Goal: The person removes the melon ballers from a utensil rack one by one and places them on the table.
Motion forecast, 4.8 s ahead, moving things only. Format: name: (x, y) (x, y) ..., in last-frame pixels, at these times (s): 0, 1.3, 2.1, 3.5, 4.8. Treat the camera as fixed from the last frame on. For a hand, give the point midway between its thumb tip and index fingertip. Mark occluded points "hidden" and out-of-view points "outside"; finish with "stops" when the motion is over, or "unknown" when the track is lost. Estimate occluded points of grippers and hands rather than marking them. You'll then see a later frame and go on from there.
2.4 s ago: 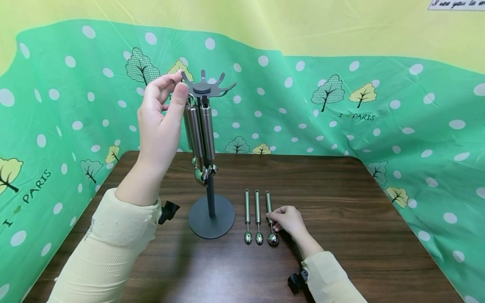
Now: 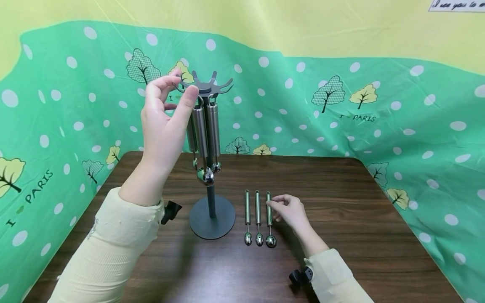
small steel melon baller: (214, 137) (214, 137) (214, 137) (213, 137) (233, 139)
left hand: (193, 84) (180, 70) (187, 75) stops
right hand: (278, 202) (262, 177) (242, 158) (219, 144) (240, 146)

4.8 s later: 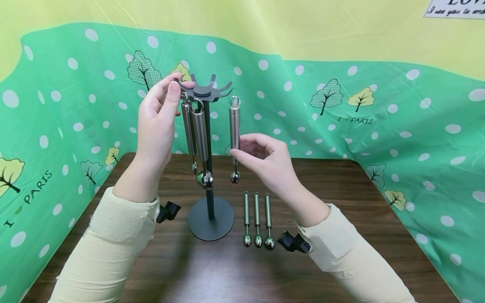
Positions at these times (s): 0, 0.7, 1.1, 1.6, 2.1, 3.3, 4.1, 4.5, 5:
small steel melon baller: (235, 141) (263, 154) (277, 166) (283, 183) (281, 199) (283, 218) (281, 220) stops
right hand: (241, 148) (269, 157) (283, 167) (290, 183) (289, 197) (289, 215) (287, 218) stops

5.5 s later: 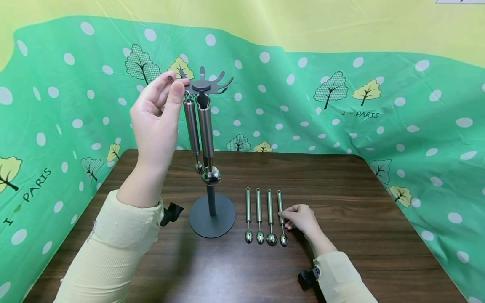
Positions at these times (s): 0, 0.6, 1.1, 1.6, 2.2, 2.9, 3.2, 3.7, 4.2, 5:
right hand: (289, 216) (288, 216) (288, 215) (288, 214) (287, 195) (274, 178) (264, 170) (243, 158) (226, 147) (212, 148)

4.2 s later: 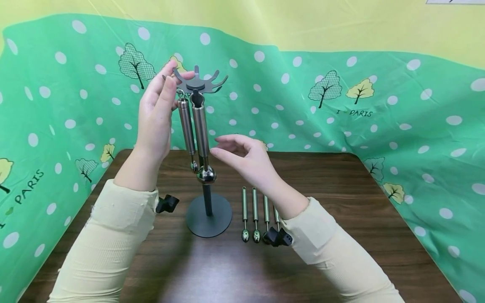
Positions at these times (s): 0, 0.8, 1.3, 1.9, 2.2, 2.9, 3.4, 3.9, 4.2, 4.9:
large steel melon baller: (202, 140) (202, 140) (202, 141) (204, 141) (207, 140) (235, 159) (250, 170) (264, 181) (273, 188) (288, 201)
right hand: (221, 146) (207, 147) (207, 150) (209, 148) (211, 148) (241, 166) (256, 174) (271, 181) (280, 186) (295, 196)

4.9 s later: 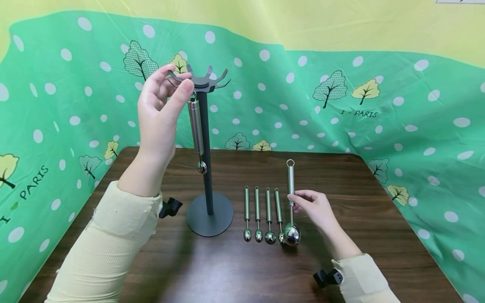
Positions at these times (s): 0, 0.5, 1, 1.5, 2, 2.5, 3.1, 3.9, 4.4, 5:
large steel melon baller: (292, 201) (297, 208) (297, 214) (295, 219) (295, 220) (294, 221) (291, 221) (292, 221) (296, 250) (296, 250)
right hand: (299, 196) (303, 202) (303, 209) (302, 213) (301, 215) (300, 215) (300, 215) (301, 216) (305, 208) (295, 187)

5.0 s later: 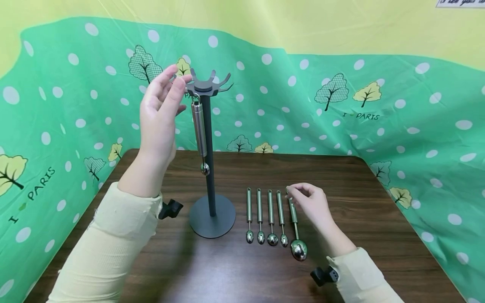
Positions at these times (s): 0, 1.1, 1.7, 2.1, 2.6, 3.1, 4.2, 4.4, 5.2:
small steel melon baller: (201, 136) (201, 136) (201, 136) (201, 137) (202, 140) (197, 136) (276, 138) (290, 144) (305, 180)
right hand: (296, 188) (250, 155) (217, 139) (206, 138) (206, 142) (202, 141) (282, 139) (297, 142) (314, 174)

